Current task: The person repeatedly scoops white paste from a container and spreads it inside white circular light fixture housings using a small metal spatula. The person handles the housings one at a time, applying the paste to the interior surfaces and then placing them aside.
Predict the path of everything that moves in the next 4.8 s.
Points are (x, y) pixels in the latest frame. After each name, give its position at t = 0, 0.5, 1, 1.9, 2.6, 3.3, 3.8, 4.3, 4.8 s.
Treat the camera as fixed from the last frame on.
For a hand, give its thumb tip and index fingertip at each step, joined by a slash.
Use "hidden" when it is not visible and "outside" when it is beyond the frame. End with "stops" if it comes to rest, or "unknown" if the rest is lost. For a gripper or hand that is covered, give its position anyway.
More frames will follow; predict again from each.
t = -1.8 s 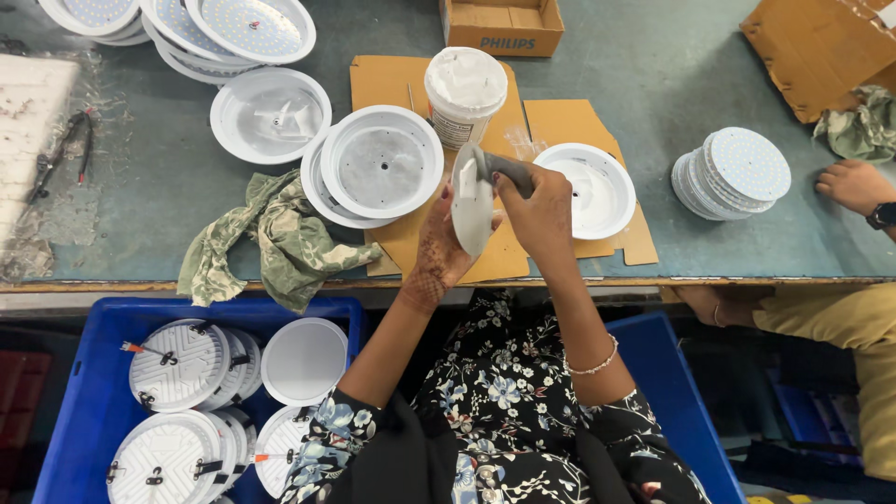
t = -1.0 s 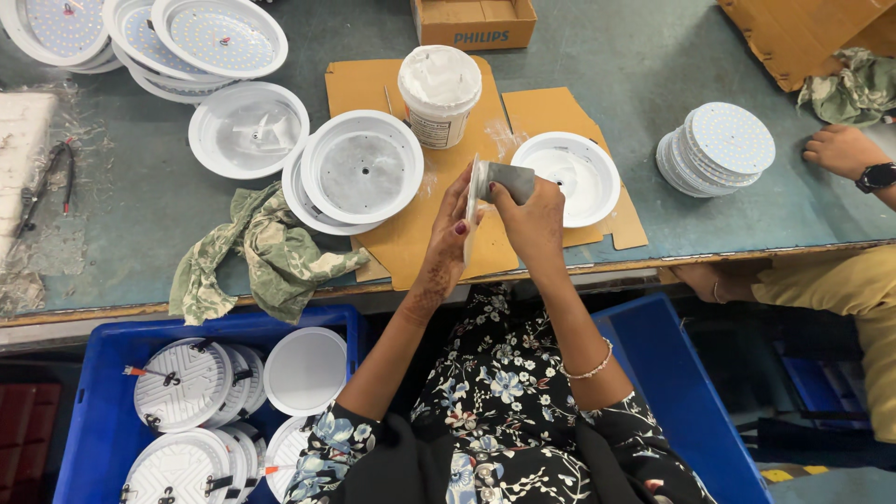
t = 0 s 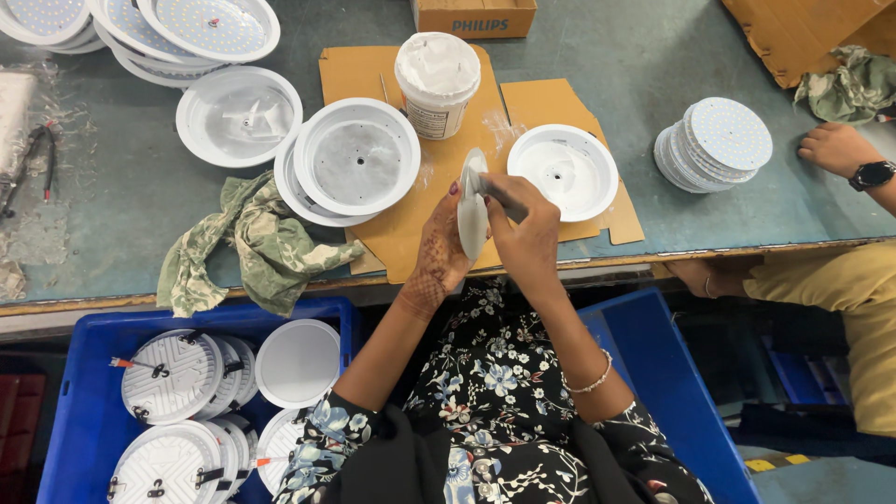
small metal spatula: (500, 196) (491, 261) (503, 206) (496, 197) (507, 227) (514, 169) (545, 222) (751, 227) (790, 258)
round LED plate: (473, 206) (468, 201) (468, 189) (468, 180) (471, 185) (481, 189) (497, 180) (574, 170) (589, 152)
white round light housing: (563, 172) (563, 172) (563, 172) (563, 172) (563, 172) (563, 172) (563, 172) (563, 172) (583, 153)
left hand: (450, 185)/(475, 179) (423, 168)/(477, 168) (439, 176)/(471, 160) (440, 175)/(471, 151) (426, 168)/(474, 153) (437, 162)/(485, 156) (453, 157)/(504, 151) (610, 198)/(602, 131) (549, 142)/(543, 133)
right hand: (492, 200)/(484, 178) (489, 253)/(472, 239) (501, 211)/(498, 193) (495, 203)/(488, 186) (507, 222)/(492, 206) (513, 180)/(503, 165) (547, 232)/(528, 204) (744, 230)/(760, 223) (783, 259)/(790, 253)

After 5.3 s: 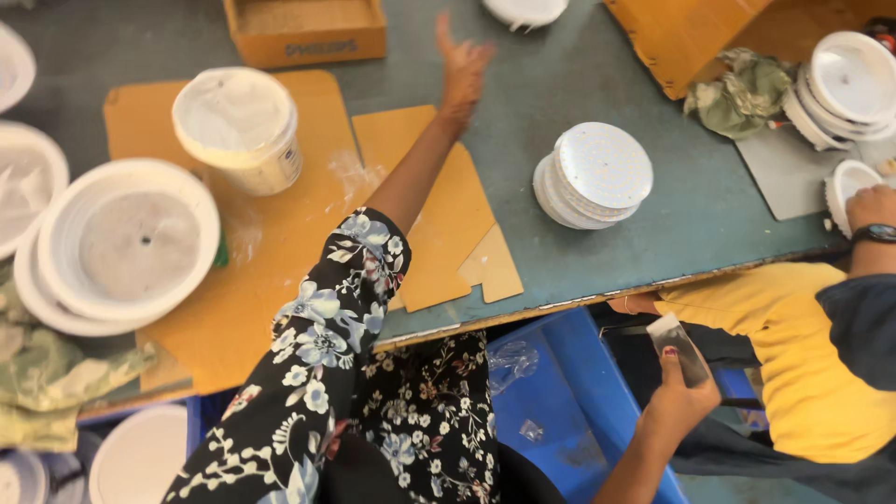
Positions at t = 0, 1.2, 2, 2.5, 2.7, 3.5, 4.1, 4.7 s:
small metal spatula: (678, 349) (150, 115) (172, 76) (290, 227) (272, 263) (320, 249) (272, 355) (330, 290)
white round light housing: (129, 239) (117, 240) (291, 276) (302, 259) (307, 258) (315, 280) (328, 270) (333, 269)
left hand: (501, 28)/outside outside (160, 298)/(178, 303) (186, 256)/(202, 288) (197, 257)/(211, 289) (220, 295)/(221, 256) (234, 252)/(242, 270) (243, 247)/(250, 267)
right hand: (666, 350)/(677, 340) (160, 141)/(138, 87) (160, 94)/(171, 52) (299, 238)/(296, 211) (290, 281)/(272, 247) (308, 251)/(322, 251) (287, 352)/(241, 336) (349, 306)/(333, 279)

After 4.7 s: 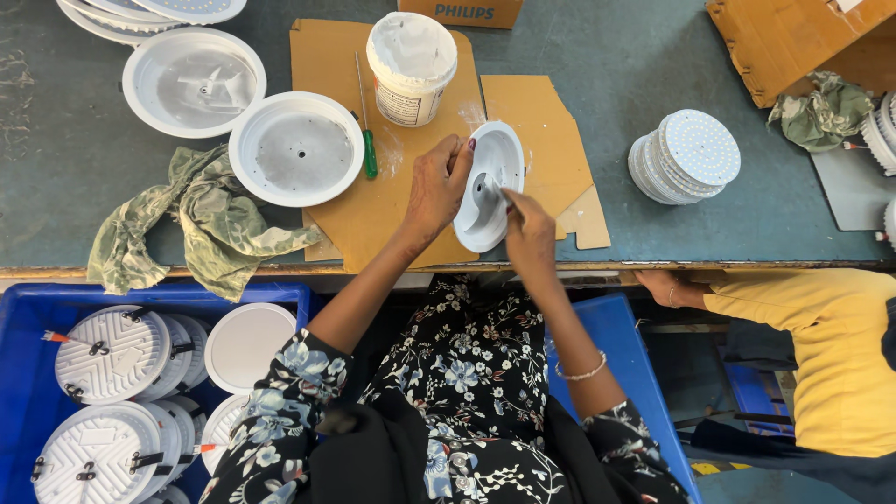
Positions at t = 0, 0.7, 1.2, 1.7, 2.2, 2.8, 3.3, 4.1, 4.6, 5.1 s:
small metal spatula: (500, 196) (496, 182) (516, 189) (520, 229) (519, 218) (484, 211) (481, 237) (555, 201) (732, 237) (786, 270)
white round light housing: (489, 186) (489, 197) (487, 197) (488, 198) (490, 203) (493, 203) (493, 194) (521, 175) (531, 167) (531, 167)
left hand: (470, 143)/(462, 162) (468, 167)/(467, 150) (464, 167)/(461, 152) (462, 172)/(462, 154) (466, 182)/(465, 159) (470, 184)/(469, 162) (465, 168)/(463, 175) (490, 135)/(481, 165) (658, 125)/(634, 83) (755, 182)/(762, 96)
right hand: (513, 210)/(505, 188) (502, 188)/(495, 168) (514, 194)/(508, 175) (512, 224)/(505, 208) (515, 219)/(513, 206) (494, 216)/(488, 191) (486, 237)/(471, 212) (549, 209)/(551, 186) (745, 244)/(737, 233) (798, 279)/(793, 264)

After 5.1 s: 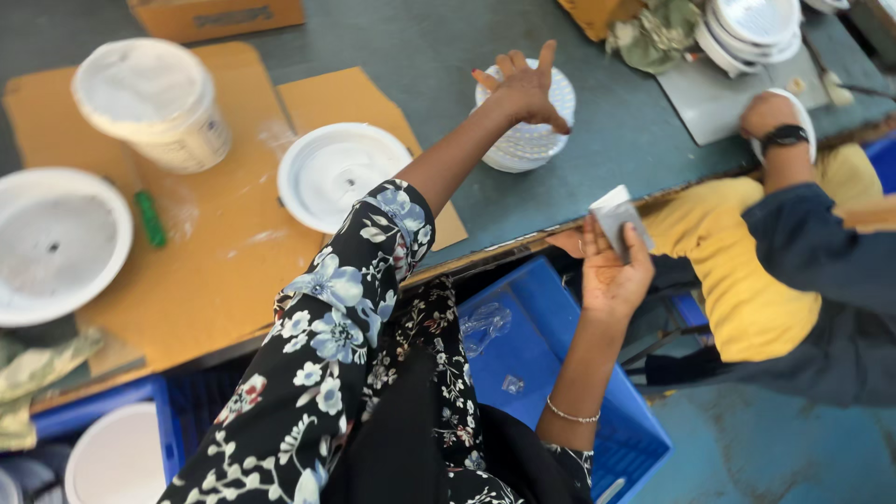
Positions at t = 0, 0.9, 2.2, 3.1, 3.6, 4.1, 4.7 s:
small metal spatula: (620, 223) (335, 58) (30, 62) (64, 254) (111, 242) (204, 230) (156, 267)
round LED plate: (526, 95) (266, 84) (142, 220) (157, 225) (196, 247) (199, 251) (227, 247)
left hand: (570, 136)/(550, 39) (303, 106)/(232, 38) outside/(45, 189) outside/(76, 202) (70, 260)/(139, 228) (82, 284)/(137, 228) (116, 256)/(183, 232)
right hand: (631, 231)/(627, 214) (340, 59)/(348, 44) (26, 56)/(21, 48) (96, 259)/(64, 236) (102, 256)/(101, 234) (186, 238)/(210, 221) (137, 280)/(136, 250)

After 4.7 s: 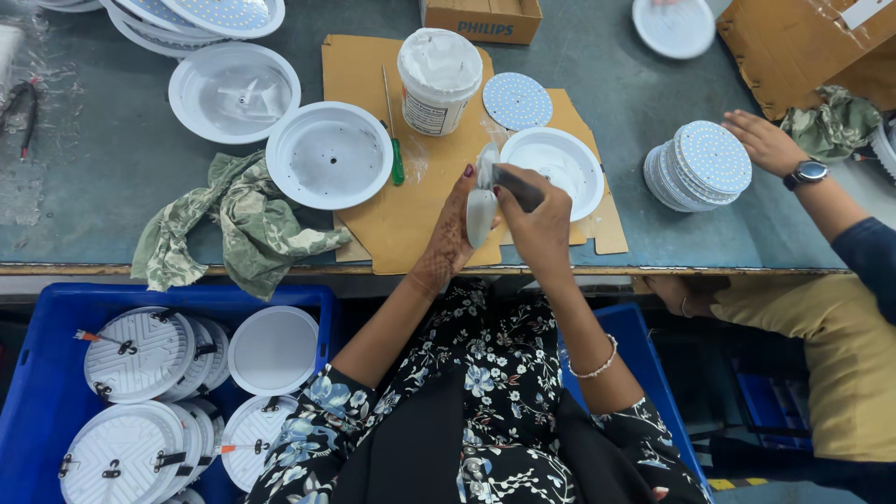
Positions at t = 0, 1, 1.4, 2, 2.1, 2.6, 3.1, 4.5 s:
small metal spatula: (511, 185) (492, 237) (529, 197) (507, 211) (518, 191) (500, 220) (498, 221) (519, 218)
round LED plate: (483, 195) (481, 198) (478, 188) (475, 180) (478, 180) (469, 183) (475, 186) (501, 199)
left hand: (465, 172)/(487, 171) (448, 153)/(491, 159) (442, 150)/(490, 154) (453, 161)/(473, 148) (448, 162)/(479, 151) (437, 163)/(479, 157) (438, 163)/(484, 157) (462, 158)/(512, 157)
right hand: (498, 189)/(500, 170) (495, 235)/(478, 217) (521, 202)/(518, 188) (497, 222)/(503, 208) (505, 199)/(518, 189) (493, 220)/(489, 205) (493, 221)/(484, 206) (516, 217)/(506, 200)

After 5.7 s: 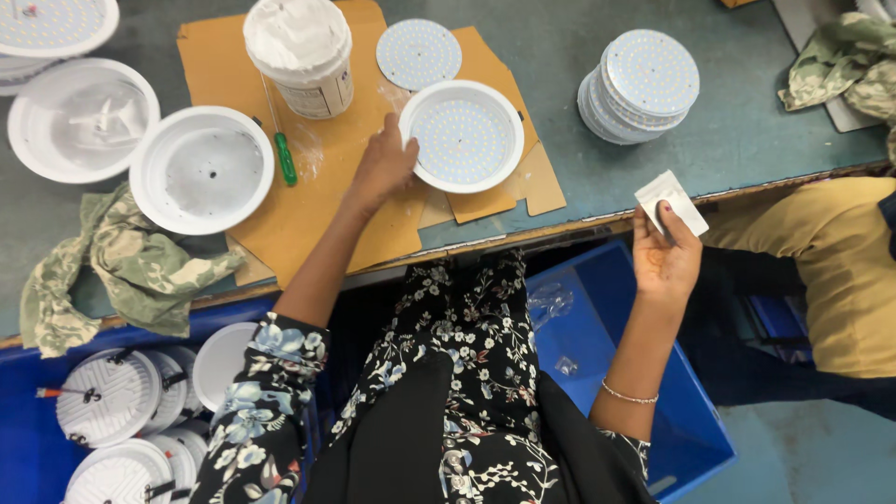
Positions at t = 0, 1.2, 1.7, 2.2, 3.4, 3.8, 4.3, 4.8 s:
small metal spatula: (671, 204) (717, 297) (515, 162) hidden (224, 34) (238, 8) (322, 123) (307, 198)
white round light housing: (202, 169) (202, 169) (202, 169) (282, 213) (337, 203) stops
left hand: (420, 135)/(401, 119) (229, 251)/(214, 245) unknown
right hand: (665, 209)/(673, 194) (717, 299)/(718, 292) (520, 164)/(532, 143) unknown

